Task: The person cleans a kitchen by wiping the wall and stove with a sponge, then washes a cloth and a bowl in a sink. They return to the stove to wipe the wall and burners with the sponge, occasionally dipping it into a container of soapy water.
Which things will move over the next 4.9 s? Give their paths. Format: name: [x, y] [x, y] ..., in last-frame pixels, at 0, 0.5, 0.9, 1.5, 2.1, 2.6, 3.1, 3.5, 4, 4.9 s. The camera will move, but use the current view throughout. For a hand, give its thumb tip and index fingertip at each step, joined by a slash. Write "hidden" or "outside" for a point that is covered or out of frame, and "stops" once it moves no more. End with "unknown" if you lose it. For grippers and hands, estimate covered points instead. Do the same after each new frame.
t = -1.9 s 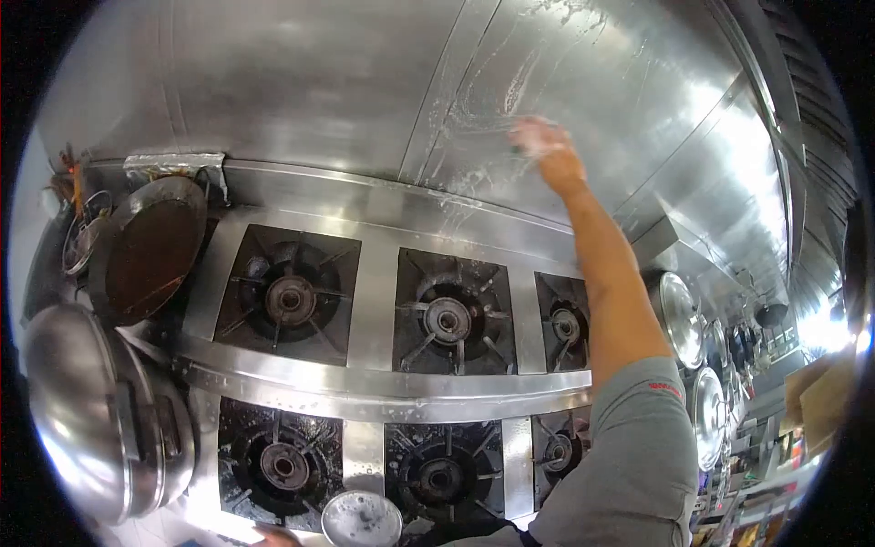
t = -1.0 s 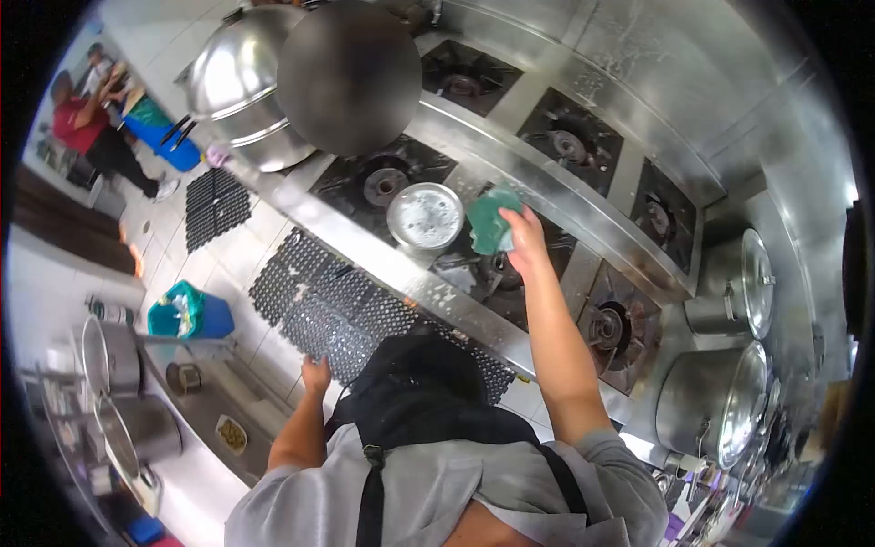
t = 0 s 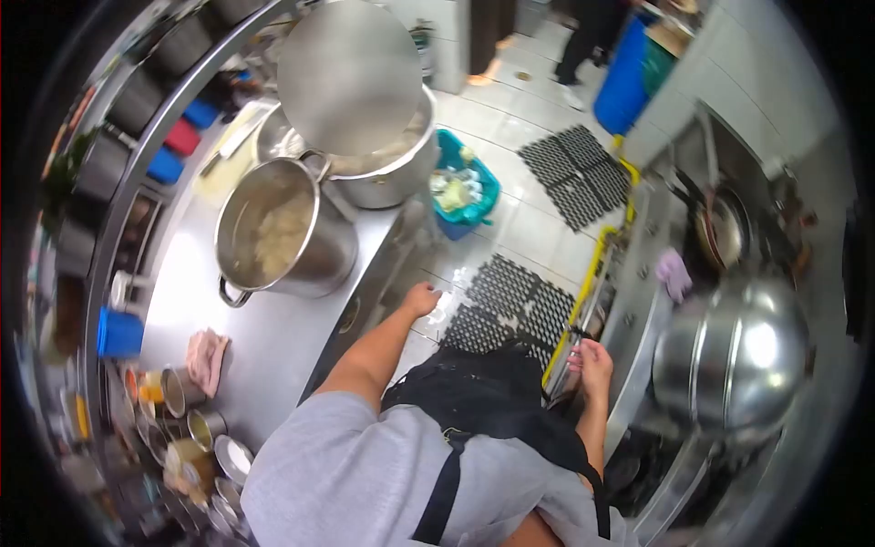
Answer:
purple cloth: [673, 273] [673, 273] [673, 273] [681, 273] [669, 240] [720, 171] [733, 144] [770, 162] [770, 164] [758, 156]
left hand: [439, 294]/[430, 291] [423, 303]/[414, 311] [459, 242]/[459, 249] [574, 134]/[567, 137] [694, 110]/[692, 115] [726, 108]/[724, 118] [745, 129]/[748, 136] [786, 140]/[787, 145] [787, 148]/[787, 149] [766, 147]/[769, 151]
right hand: [584, 344]/[582, 341] [597, 166]/[592, 170] [600, 162]/[598, 165] [683, 240]/[697, 243] [707, 223]/[690, 231] [735, 136]/[743, 155] [750, 121]/[749, 129] [781, 139]/[783, 152] [779, 163]/[781, 168] [772, 147]/[773, 152]

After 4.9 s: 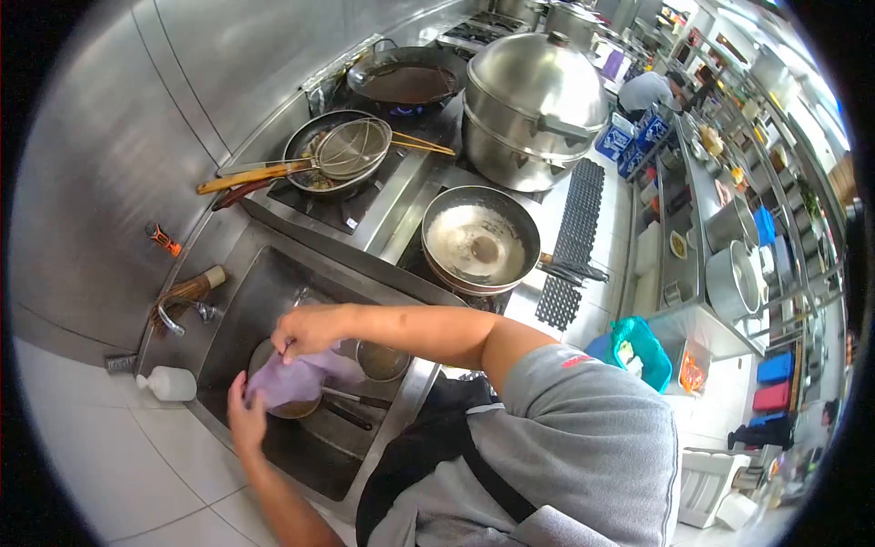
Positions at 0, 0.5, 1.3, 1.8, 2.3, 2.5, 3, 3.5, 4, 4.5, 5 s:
purple cloth: [298, 377] [334, 369] [308, 371] [311, 370] [220, 389] [190, 383] [175, 391] [181, 392] [183, 392] [243, 328] [228, 341]
left hand: [264, 391]/[253, 384] [292, 376]/[293, 370] [247, 356]/[250, 353] [181, 369]/[187, 372] [133, 364]/[135, 368] [128, 364]/[133, 369] [133, 358]/[139, 365] [134, 360]/[138, 366] [130, 359]/[133, 365] [188, 317]/[201, 314] [220, 329]/[208, 327]
right hand: [291, 365]/[285, 356] [331, 367]/[325, 348] [296, 362]/[293, 374] [300, 371]/[298, 379] [201, 381]/[200, 385] [174, 364]/[176, 373] [159, 377]/[156, 388] [167, 379]/[171, 382] [165, 366]/[167, 375] [225, 314]/[218, 321] [196, 327]/[191, 342]

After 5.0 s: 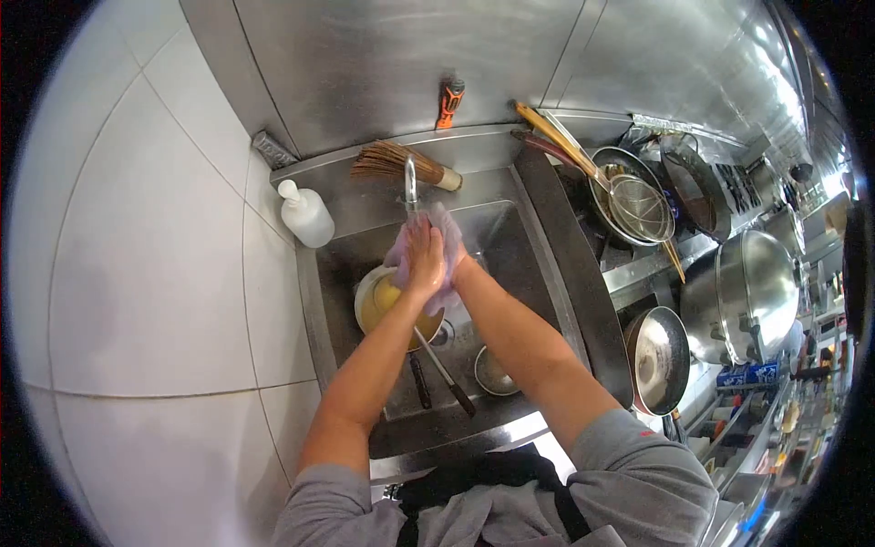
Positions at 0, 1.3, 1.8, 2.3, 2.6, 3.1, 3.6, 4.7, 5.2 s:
purple cloth: [429, 252] [432, 257] [405, 290] [420, 250] [414, 284] [421, 256] [417, 282] [390, 264] [416, 286]
left hand: [423, 230]/[407, 214] [438, 235]/[438, 222] [389, 223]/[389, 215] [428, 239]/[433, 232] [403, 227]/[399, 242] [405, 259]/[402, 252] [420, 249]/[411, 257] [417, 245]/[401, 243] [388, 259]/[389, 238]
right hand: [424, 214]/[404, 221] [436, 228]/[419, 230] [399, 248]/[395, 247] [432, 214]/[418, 221] [403, 235]/[395, 250] [438, 203]/[426, 213] [406, 237]/[394, 247] [391, 254]/[390, 255] [386, 251]/[393, 248]

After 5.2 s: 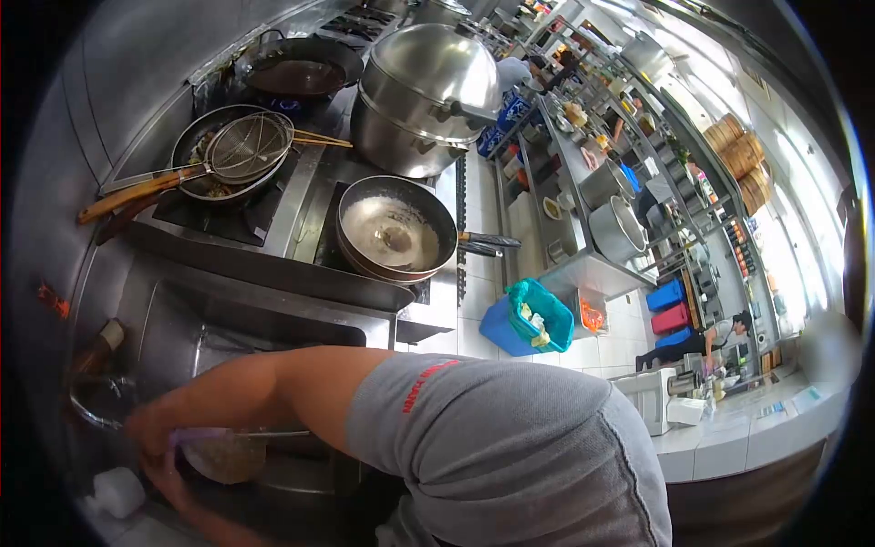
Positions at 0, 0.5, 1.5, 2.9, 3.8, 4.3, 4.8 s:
purple cloth: [191, 438] [160, 428] [177, 433] [138, 425] [205, 425] [182, 427] [164, 429]
left hand: [161, 450]/[144, 436] [158, 445]/[152, 436] [152, 432]/[143, 427] [140, 436]/[120, 434] [189, 425]/[178, 425] [249, 386]/[243, 384] [134, 435]/[136, 439]
right hand: [151, 455]/[151, 442] [152, 405]/[141, 394] [161, 435]/[155, 416] [134, 405]/[131, 419] [146, 440]/[147, 449] [188, 444]/[183, 441] [144, 419]/[145, 423]

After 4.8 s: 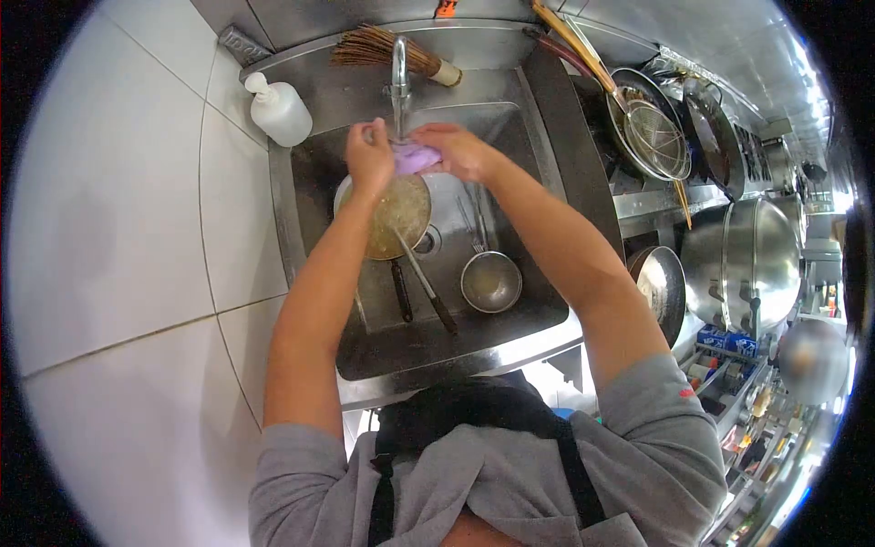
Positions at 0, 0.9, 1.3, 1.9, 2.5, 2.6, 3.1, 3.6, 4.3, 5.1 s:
purple cloth: [414, 157] [402, 154] [428, 136] [405, 116] [420, 140] [419, 149] [415, 146] [412, 143] [386, 123] [400, 161]
left hand: [387, 123]/[377, 126] [414, 122]/[410, 119] [401, 150]/[402, 145] [401, 113]/[395, 127] [394, 123]/[403, 124] [426, 122]/[433, 129] [405, 113]/[400, 130] [424, 116]/[405, 129] [385, 125]/[375, 104] [399, 146]/[393, 136]
right hand: [417, 132]/[411, 134] [416, 125]/[418, 112] [468, 72]/[449, 78] [381, 131]/[377, 138] [450, 105]/[428, 112] [427, 113]/[403, 124] [406, 117]/[399, 124] [399, 154]/[402, 140] [413, 136]/[403, 124] [412, 133]/[400, 133]

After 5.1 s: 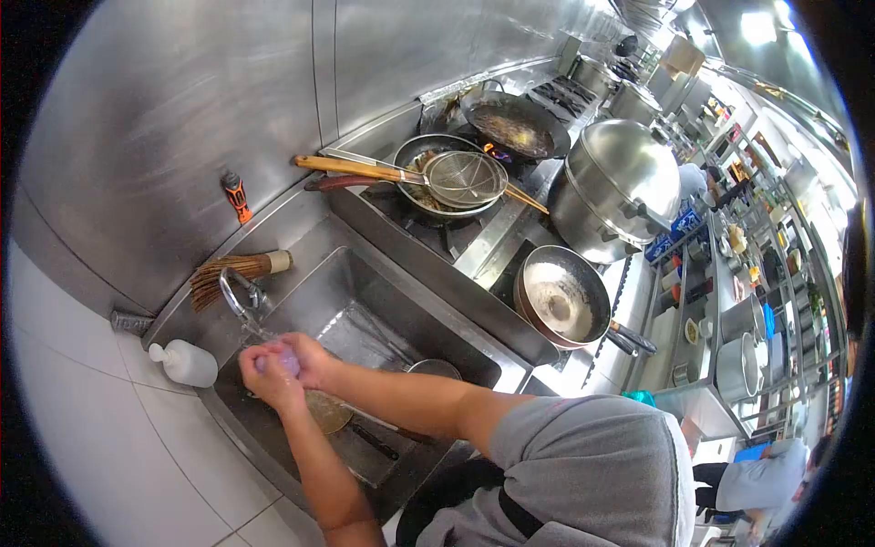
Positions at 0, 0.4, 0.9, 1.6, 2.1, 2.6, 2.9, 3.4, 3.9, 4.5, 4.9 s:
purple cloth: [280, 362] hidden hidden [562, 456] [663, 437] [678, 414] [685, 362] [682, 277] [669, 211] [660, 191] [681, 243]
left hand: [271, 354]/[263, 349] [385, 366]/[380, 368] [408, 406]/[408, 400] [340, 360]/[331, 347] [650, 409]/[646, 406] [653, 297]/[648, 303] [618, 254]/[611, 264] [630, 263]/[627, 270] [628, 283]/[628, 290] [662, 203]/[654, 209] [682, 242]/[679, 246]
right hand: [275, 337]/[268, 341] [302, 387]/[297, 393] [373, 378]/[375, 371] [544, 436]/[543, 430] [663, 414]/[659, 414] [679, 394]/[676, 398] [683, 345]/[680, 351] [676, 263]/[674, 267] [661, 203]/[659, 205] [657, 190]/[654, 193] [667, 234]/[664, 236]

